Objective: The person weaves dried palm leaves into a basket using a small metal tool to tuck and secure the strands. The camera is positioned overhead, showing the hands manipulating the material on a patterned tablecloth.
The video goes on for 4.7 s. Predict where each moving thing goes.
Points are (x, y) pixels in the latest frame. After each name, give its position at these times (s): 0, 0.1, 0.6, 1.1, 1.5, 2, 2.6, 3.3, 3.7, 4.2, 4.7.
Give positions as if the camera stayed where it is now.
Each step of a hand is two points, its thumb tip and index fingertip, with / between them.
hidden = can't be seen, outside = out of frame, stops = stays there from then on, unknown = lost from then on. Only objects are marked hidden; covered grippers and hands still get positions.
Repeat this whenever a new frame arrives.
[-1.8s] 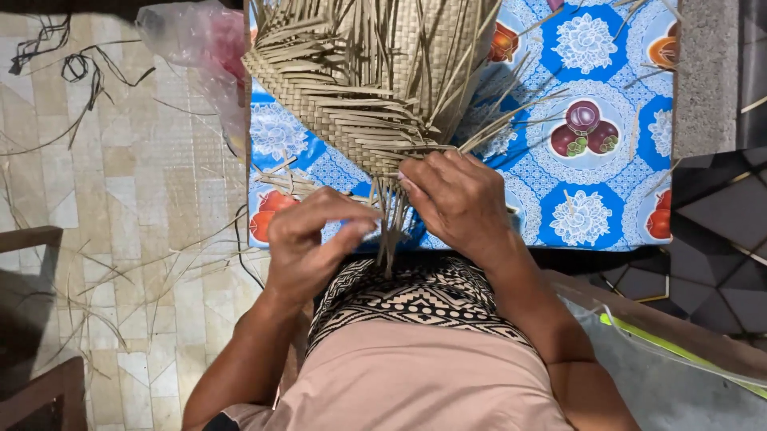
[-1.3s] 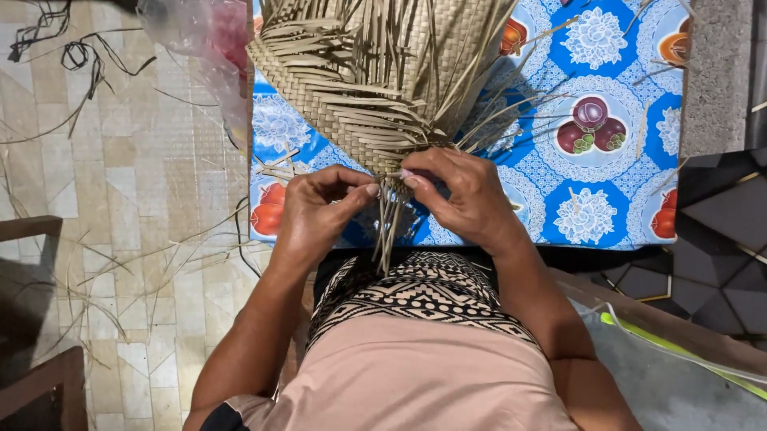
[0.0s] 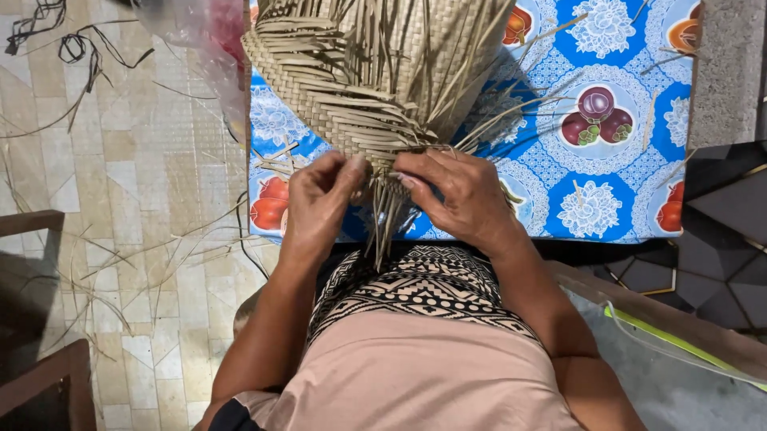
small metal tool with lilac handle: (400, 177) (404, 177) (425, 175) hidden hidden hidden (430, 176) (408, 171) (415, 172) (413, 173) (414, 178)
left hand: (364, 158)/(368, 178) (364, 159)/(366, 181) (375, 159)/(369, 175) (332, 147)/(327, 162) (384, 172)/(333, 137) (340, 151)/(354, 177) (364, 157)/(375, 177) (384, 174)/(387, 172) (364, 188)/(381, 193) (373, 183)/(379, 176) (384, 180)/(379, 175)
right hand: (405, 175)/(382, 159) (413, 175)/(388, 159) (412, 178)/(389, 164) (465, 177)/(445, 166) (459, 213)/(440, 203) (412, 180)/(398, 165) (421, 174)/(404, 161) (407, 175)/(401, 158) (414, 174)/(406, 160) (415, 174)/(403, 159) (415, 178)/(403, 165)

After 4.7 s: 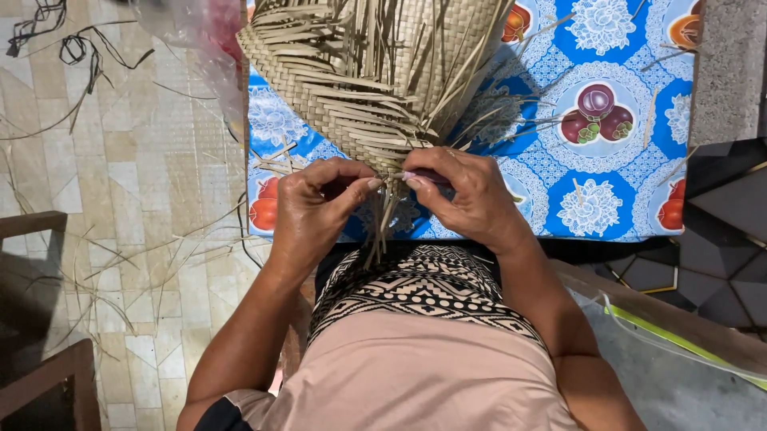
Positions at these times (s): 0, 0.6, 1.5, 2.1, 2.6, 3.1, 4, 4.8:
woven palm leaf basket: (372, 69) (371, 71) (347, 68) (348, 63) (353, 62) (370, 60) (346, 69) (343, 71)
small metal tool with lilac handle: (411, 177) (410, 179) (403, 170) (397, 162) hidden hidden hidden hidden
left hand: (381, 180)/(377, 174) (387, 178)/(374, 170) (310, 137)/(320, 163) (332, 134)/(344, 154) (356, 173)/(339, 142) (359, 176)/(359, 154) (366, 213)/(367, 218) (346, 237)/(347, 238)
right hand: (412, 178)/(401, 165) (410, 179)/(397, 166) (456, 164)/(438, 150) (402, 164)/(389, 147) (400, 171)/(386, 157) (396, 169)/(380, 161) (368, 184)/(370, 174) (369, 179)/(365, 170)

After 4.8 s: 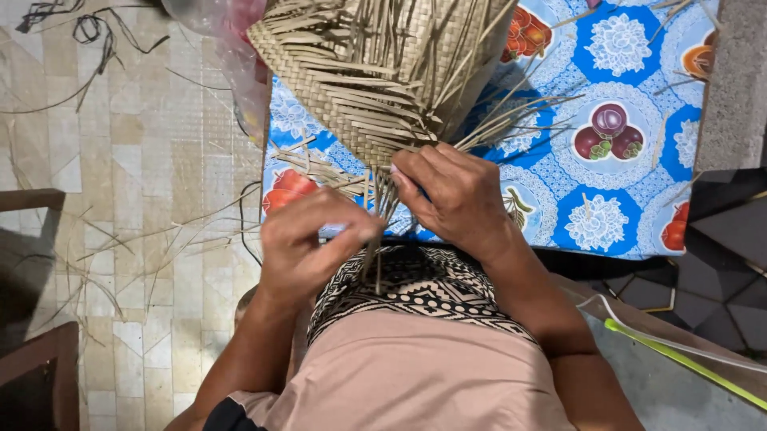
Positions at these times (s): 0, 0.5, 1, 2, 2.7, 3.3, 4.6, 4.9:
small metal tool with lilac handle: hidden (396, 176) (396, 177) (431, 181) (501, 193) (444, 177) (417, 174) (425, 155)
left hand: (374, 229)/(374, 230) (369, 185)/(363, 178) (367, 180)/(358, 172) (372, 160)/(371, 176) (357, 152)/(358, 167) (368, 157)/(369, 174) (368, 164)/(366, 165) (373, 161)/(373, 162)
right hand: (397, 175)/(392, 166) (394, 178)/(383, 168) (394, 178)/(381, 166) (419, 183)/(403, 168) (475, 192)/(479, 161) (437, 167)/(435, 164) (421, 181)/(420, 167) (423, 178)/(423, 167)

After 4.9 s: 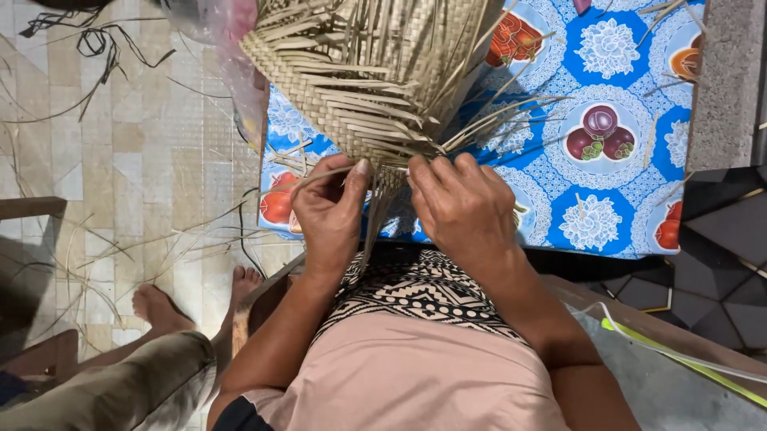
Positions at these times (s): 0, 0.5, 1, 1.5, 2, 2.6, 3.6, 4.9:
woven palm leaf basket: (374, 69) (363, 35) outside outside outside outside outside (388, 8)
small metal tool with lilac handle: (417, 155) (430, 122) outside (447, 65) (442, 72) (432, 86) (422, 93) hidden
left hand: (367, 161)/(367, 162) (377, 116)/(368, 124) outside (390, 97)/(379, 65) (419, 97)/(441, 85) (401, 102)/(400, 97) (397, 101)/(388, 97) (390, 102)/(383, 114)
right hand: (415, 178)/(415, 166) (413, 131)/(412, 116) outside (445, 68)/(438, 58) (441, 70)/(438, 65) (433, 85)/(426, 83) (422, 90)/(423, 92) (424, 107)/(419, 104)

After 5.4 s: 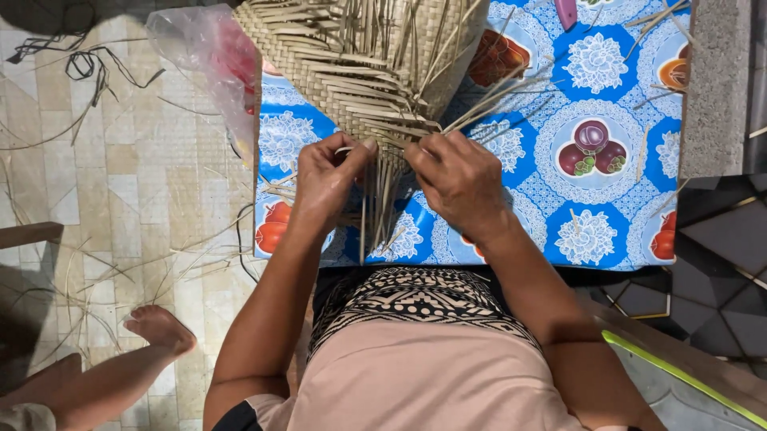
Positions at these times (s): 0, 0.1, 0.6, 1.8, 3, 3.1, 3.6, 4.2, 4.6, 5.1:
small metal tool with lilac handle: hidden (430, 157) (446, 146) hidden hidden (418, 150) hidden hidden hidden hidden
left hand: (373, 143)/(370, 162) (377, 141)/(372, 161) (367, 152)/(367, 162) (412, 161)/(369, 123) (377, 146)/(372, 136) (383, 153)/(376, 135) (352, 154)/(344, 144) (381, 181)/(385, 173) (364, 168)/(374, 169) (381, 185)/(381, 181)
right hand: (414, 160)/(408, 155) (419, 159)/(410, 151) (432, 150)/(424, 145) (500, 168)/(495, 165) (416, 152)/(409, 144) (414, 155)/(412, 142) (418, 148)/(419, 140) (414, 156)/(410, 150) (413, 167)/(406, 160) (411, 166)/(405, 157)

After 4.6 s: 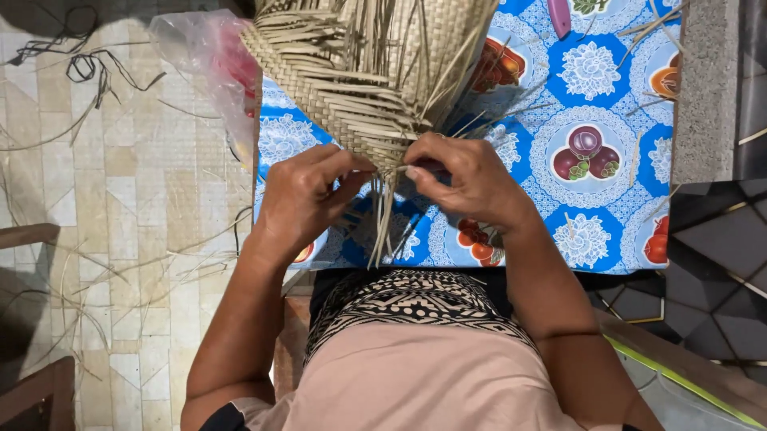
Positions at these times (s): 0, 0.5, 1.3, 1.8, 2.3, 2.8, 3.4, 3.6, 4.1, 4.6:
woven palm leaf basket: (369, 62) (367, 65) (365, 65) (365, 65) (362, 63) (355, 64) (357, 61) (352, 59) (364, 67) (364, 66)
small metal tool with lilac handle: hidden hidden hidden hidden hidden hidden (431, 152) (465, 153) (514, 193) (408, 159)
left hand: (362, 168)/(372, 169) (379, 184)/(378, 180) (381, 174)/(377, 171) (377, 167)/(368, 159) (347, 141)/(346, 144) (369, 182)/(350, 145) (368, 170)/(353, 147) (345, 158)/(331, 136) (371, 164)/(366, 148) (359, 159)/(359, 151)
right hand: (410, 167)/(403, 161) (408, 166)/(402, 158) (405, 169)/(399, 160) (399, 167)/(393, 157) (411, 163)/(385, 146) (407, 160)/(381, 144) (422, 155)/(391, 144) (455, 158)/(425, 142) (503, 195)/(507, 169) (404, 159)/(403, 150)

